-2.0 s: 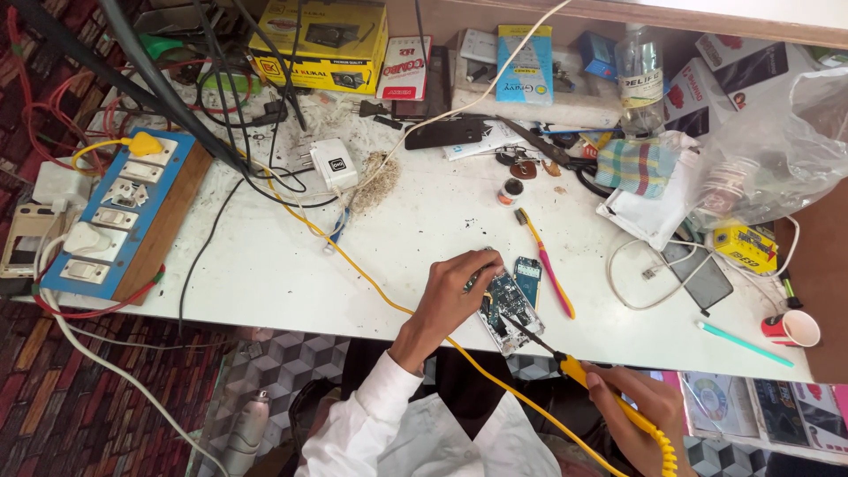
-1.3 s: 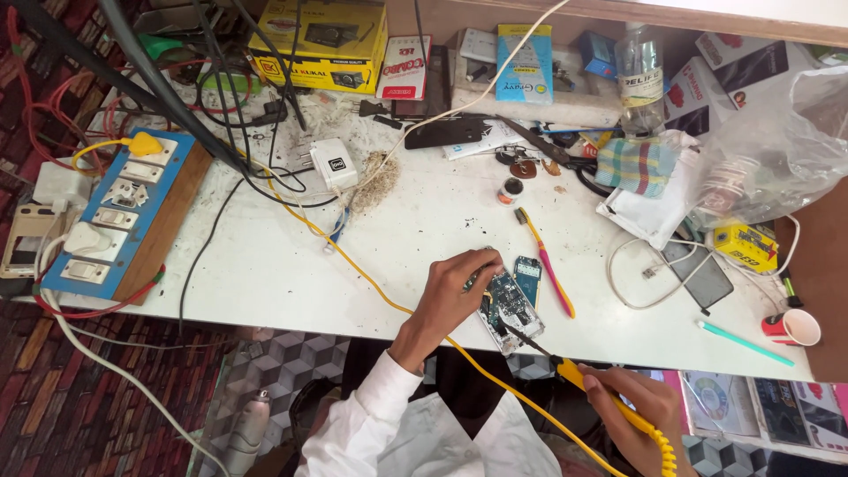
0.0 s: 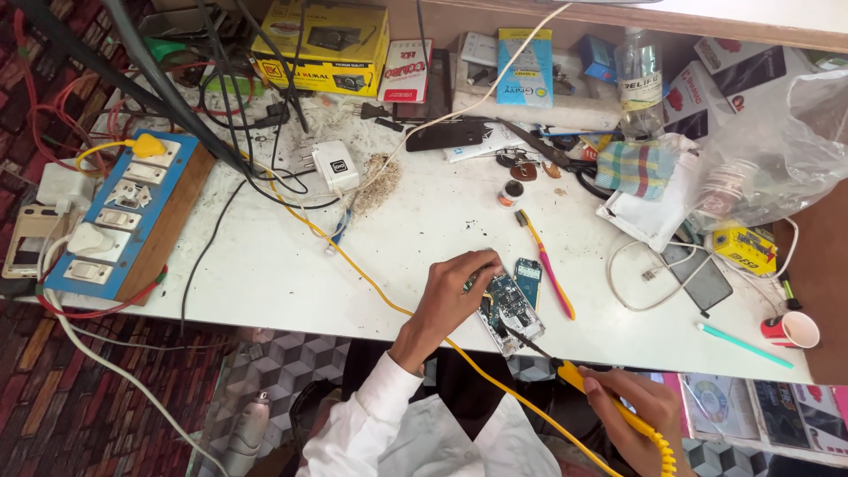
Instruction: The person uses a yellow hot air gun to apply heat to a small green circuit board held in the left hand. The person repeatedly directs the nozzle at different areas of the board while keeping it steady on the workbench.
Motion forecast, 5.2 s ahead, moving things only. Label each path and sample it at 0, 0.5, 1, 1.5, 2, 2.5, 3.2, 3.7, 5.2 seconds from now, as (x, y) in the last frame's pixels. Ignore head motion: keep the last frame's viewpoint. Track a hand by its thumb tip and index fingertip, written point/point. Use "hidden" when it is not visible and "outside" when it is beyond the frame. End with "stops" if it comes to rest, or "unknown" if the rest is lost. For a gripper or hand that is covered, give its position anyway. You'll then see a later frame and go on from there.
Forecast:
yellow soldering iron: (579, 379) (580, 378) (580, 378) (575, 380) (594, 367) (583, 350) (583, 350) (587, 340) (599, 331)
right hand: (589, 383)/(586, 372) (588, 382)/(586, 370) (589, 381)/(586, 370) (586, 380)/(582, 368) (605, 371)/(603, 361) (592, 354)/(589, 343) (591, 358)/(586, 343) (604, 345)/(593, 338) (616, 329)/(599, 328)

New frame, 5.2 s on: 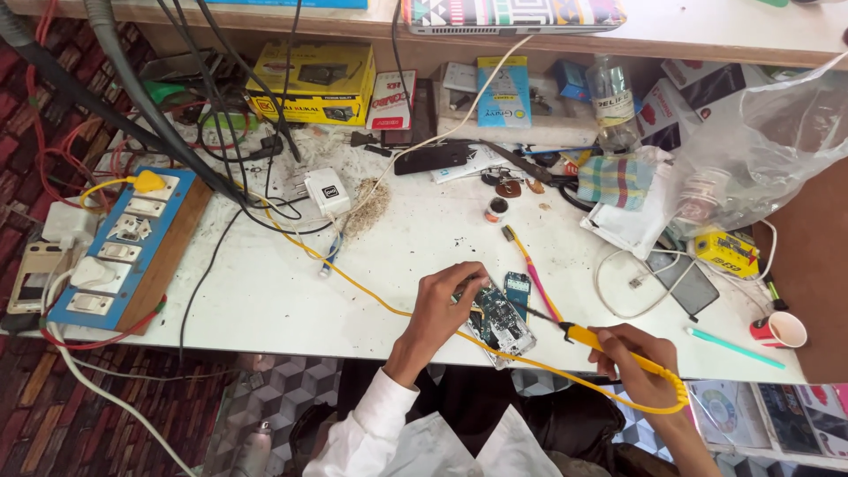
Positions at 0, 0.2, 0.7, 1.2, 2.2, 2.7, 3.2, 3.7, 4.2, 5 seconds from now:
right hand: (605, 336)/(590, 336) (607, 338)/(591, 335) (601, 337)/(585, 342) (591, 342)/(581, 341) (594, 340)/(582, 337) (597, 340)/(583, 334) (598, 348)/(587, 338) (596, 349)/(586, 342) (598, 347)/(587, 345) (588, 352)/(581, 344)

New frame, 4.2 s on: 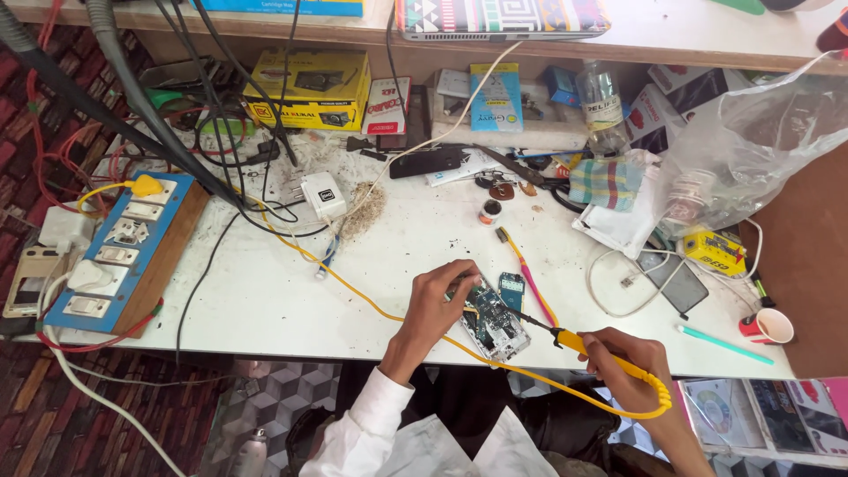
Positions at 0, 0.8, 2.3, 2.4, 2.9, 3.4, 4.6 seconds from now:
yellow soldering iron: (578, 344) (573, 343) (583, 338) (582, 344) (571, 365) (566, 367) (565, 370)
right hand: (592, 342)/(582, 341) (583, 346)/(576, 339) (595, 335)/(581, 332) (596, 342)/(582, 338) (586, 362)/(576, 362) (576, 365)/(570, 362) (575, 367)/(568, 362)

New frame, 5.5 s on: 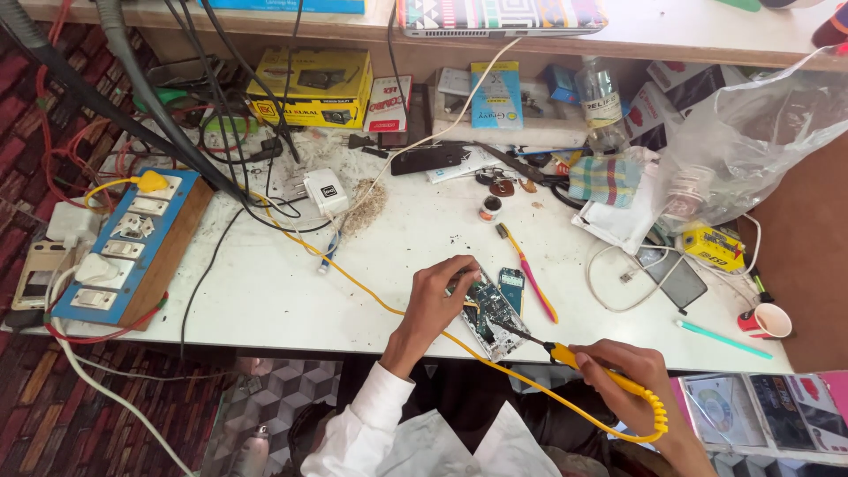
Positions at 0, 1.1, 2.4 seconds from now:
yellow soldering iron: (571, 359) (569, 344) (581, 339)
right hand: (584, 358)/(576, 351) (580, 341)/(574, 349) (597, 336)/(583, 334)

